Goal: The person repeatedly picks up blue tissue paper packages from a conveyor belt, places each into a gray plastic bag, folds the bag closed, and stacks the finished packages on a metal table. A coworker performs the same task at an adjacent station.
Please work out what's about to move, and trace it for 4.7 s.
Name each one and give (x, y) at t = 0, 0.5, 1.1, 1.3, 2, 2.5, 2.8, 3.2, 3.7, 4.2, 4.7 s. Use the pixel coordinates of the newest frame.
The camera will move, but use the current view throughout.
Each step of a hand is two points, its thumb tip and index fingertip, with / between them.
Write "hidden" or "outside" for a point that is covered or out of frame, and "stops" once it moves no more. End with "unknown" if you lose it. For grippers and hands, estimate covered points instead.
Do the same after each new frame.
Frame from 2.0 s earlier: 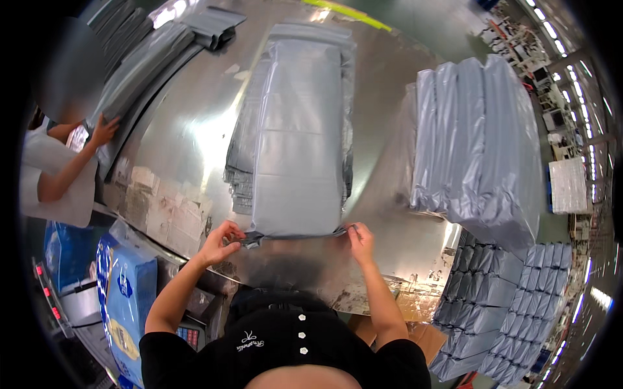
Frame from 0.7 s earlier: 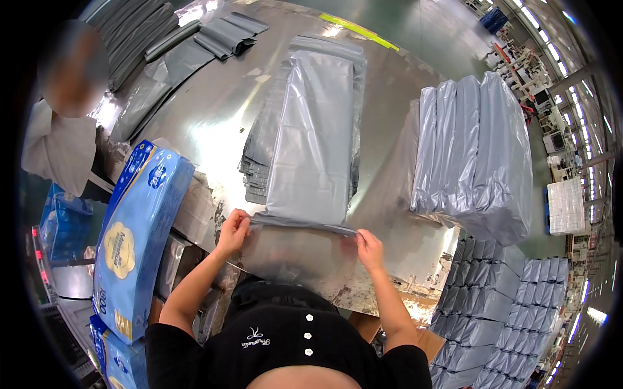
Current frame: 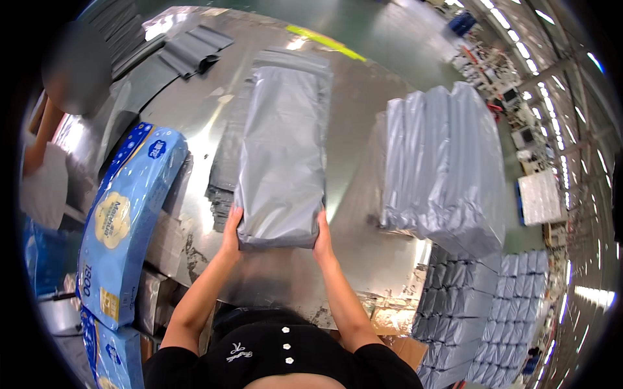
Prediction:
gray plastic mailer bag: (282, 156) (462, 178) (474, 178) (461, 170) (483, 109) stops
blue tissue paper package: (112, 358) (112, 358) (112, 358) (112, 358) (112, 358) (112, 358) (112, 358) (118, 322) (121, 301) (205, 263) (329, 229)
left hand: (237, 209)/(245, 205) (396, 254)/(393, 209) (453, 164)/(454, 160) (434, 190)/(443, 191) (395, 207)/(384, 185) (239, 273)/(229, 269) (117, 337)/(111, 337) outside (103, 365)/(103, 361) (187, 335)/(178, 323) (255, 238)/(254, 230)
right hand: (324, 215)/(316, 206) (488, 291)/(489, 260) (517, 228)/(505, 211) (499, 210)/(489, 198) (390, 231)/(393, 231) (414, 163)/(418, 178) (316, 218)/(314, 220) (214, 296)/(213, 291) (211, 313)/(211, 304) (240, 247)/(233, 240) (360, 249)/(375, 213)

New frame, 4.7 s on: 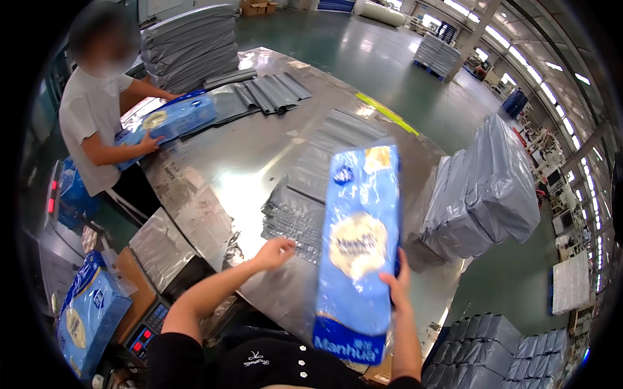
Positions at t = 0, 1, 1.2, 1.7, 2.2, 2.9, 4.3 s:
blue tissue paper package: (357, 253) (395, 300) (388, 301) (325, 275) (320, 222) (320, 222) hidden
gray plastic mailer bag: (316, 165) (338, 169) (337, 170) (341, 161) (353, 135) (337, 186) (314, 211)
left hand: (292, 251)/(294, 246) (299, 223)/(301, 218) (307, 207)/(309, 203) (301, 181)/(300, 178) (311, 159)/(309, 150) (266, 251)/(275, 251) (257, 276)/(260, 278)
right hand: (380, 275)/(399, 251) (393, 330)/(426, 312) (412, 337)/(417, 319) (367, 282)/(351, 277) (366, 197)/(376, 192) (340, 292)/(337, 288) (260, 278)/(261, 275)

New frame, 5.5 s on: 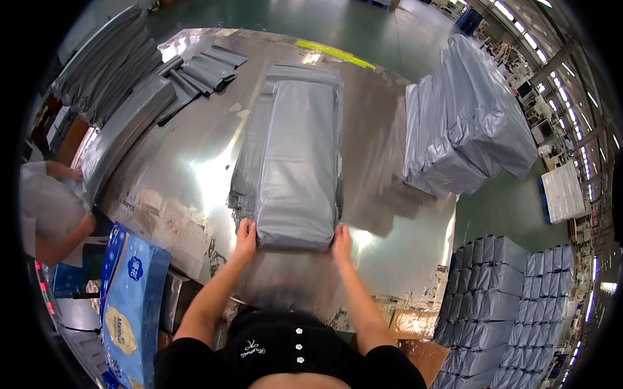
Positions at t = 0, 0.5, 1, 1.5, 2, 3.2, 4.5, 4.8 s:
gray plastic mailer bag: (298, 165) (370, 132) (388, 127) stops
blue tissue paper package: (131, 306) (131, 306) (145, 262) (200, 231) (265, 193) (317, 271) (289, 195) (289, 195)
gray plastic mailer bag: hidden (287, 143) (287, 143) (287, 143) hidden (300, 120) (278, 102) (279, 96)
left hand: (254, 224)/(255, 226) (340, 168)/(335, 161) (130, 252)/(121, 241) (172, 263)/(156, 251) (250, 246)/(228, 227) (278, 157)/(273, 155) (260, 165)/(260, 162) (260, 160)/(259, 158)
right hand: (338, 227)/(337, 230) (409, 171)/(415, 151) (276, 263)/(275, 259) (224, 247)/(216, 248) (302, 234)/(316, 194) (371, 273)/(355, 281) (333, 161)/(335, 152) (323, 145)/(331, 136)

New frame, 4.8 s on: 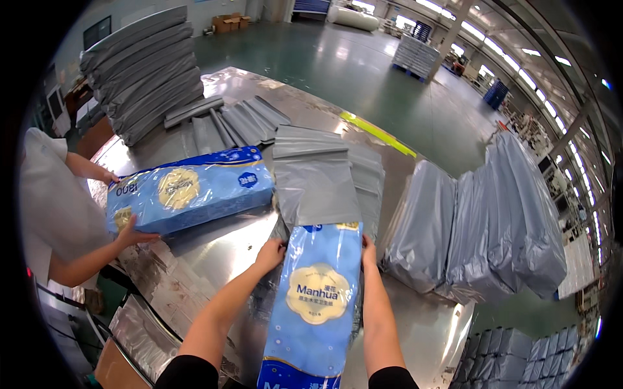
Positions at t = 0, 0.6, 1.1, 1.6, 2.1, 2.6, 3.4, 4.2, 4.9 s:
gray plastic mailer bag: (316, 180) (324, 280) (337, 285) (334, 297) (320, 295) (323, 294) (318, 299) (327, 283) (359, 264)
left hand: (284, 250)/(283, 246) (251, 373)/(251, 371) (271, 361)/(267, 364) (269, 388)/outside (255, 369)/(252, 366) (252, 368)/(256, 366) (238, 364)/(238, 350) (246, 349)/(250, 347) (315, 321)/(309, 290)
right hand: (353, 243)/(362, 233) (338, 385)/(333, 381) (361, 371)/(364, 376) (303, 360)/(306, 351) (268, 361)/(271, 356) outside outside (357, 371)/(358, 367) (387, 335)/(383, 323)

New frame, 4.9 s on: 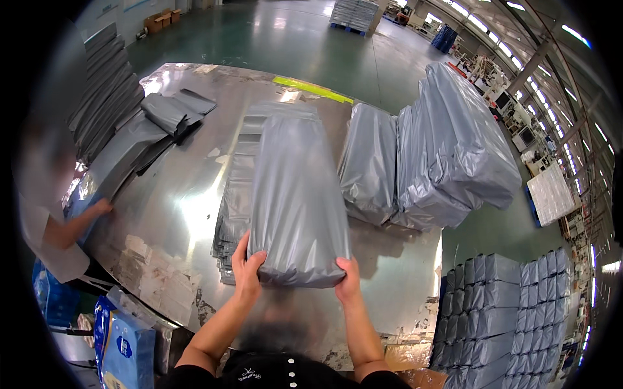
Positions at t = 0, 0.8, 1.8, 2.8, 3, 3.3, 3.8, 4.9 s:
gray plastic mailer bag: (297, 199) (370, 155) stops
blue tissue paper package: (127, 348) (119, 385) (170, 333) (263, 267) (348, 282) (373, 310) (373, 302) (288, 256)
gray plastic mailer bag: hidden (141, 321) (141, 321) (141, 321) (141, 321) (258, 188) (266, 183) (253, 128)
left hand: (261, 255)/(253, 230) (102, 370)/(95, 363) (170, 352)/(164, 344) (274, 305)/(270, 285) (281, 257)/(279, 253) (285, 228)/(289, 219) (258, 227)/(259, 218) (243, 184)/(243, 179)
right hand: (340, 261)/(335, 251) (245, 305)/(244, 300) (213, 329)/(206, 298) (324, 300)/(329, 265) (380, 354)/(408, 309) (373, 334)/(404, 305) (383, 318)/(405, 286) (320, 219)/(322, 215)

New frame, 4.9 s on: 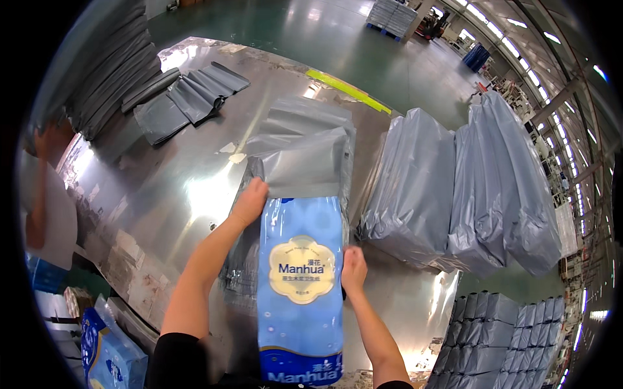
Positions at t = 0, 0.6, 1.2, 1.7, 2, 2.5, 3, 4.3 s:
blue tissue paper package: (302, 287) (302, 287) (296, 337) hidden hidden hidden hidden hidden
gray plastic mailer bag: (304, 163) (305, 213) (299, 345) (294, 341) (266, 341) (266, 310) (274, 337) outside
left hand: (263, 195)/(264, 189) (242, 300)/(246, 296) (244, 334)/(242, 338) (246, 352)/(246, 354) (233, 352)/(234, 355) (225, 343)/(230, 345) (260, 336)/(269, 332) (284, 306)/(286, 272)
right hand: (347, 253)/(348, 246) (335, 315)/(334, 311) (343, 347)/(344, 350) (292, 358)/(290, 351) (255, 344)/(256, 334) outside (304, 377)/(297, 368) (404, 330)/(413, 295)

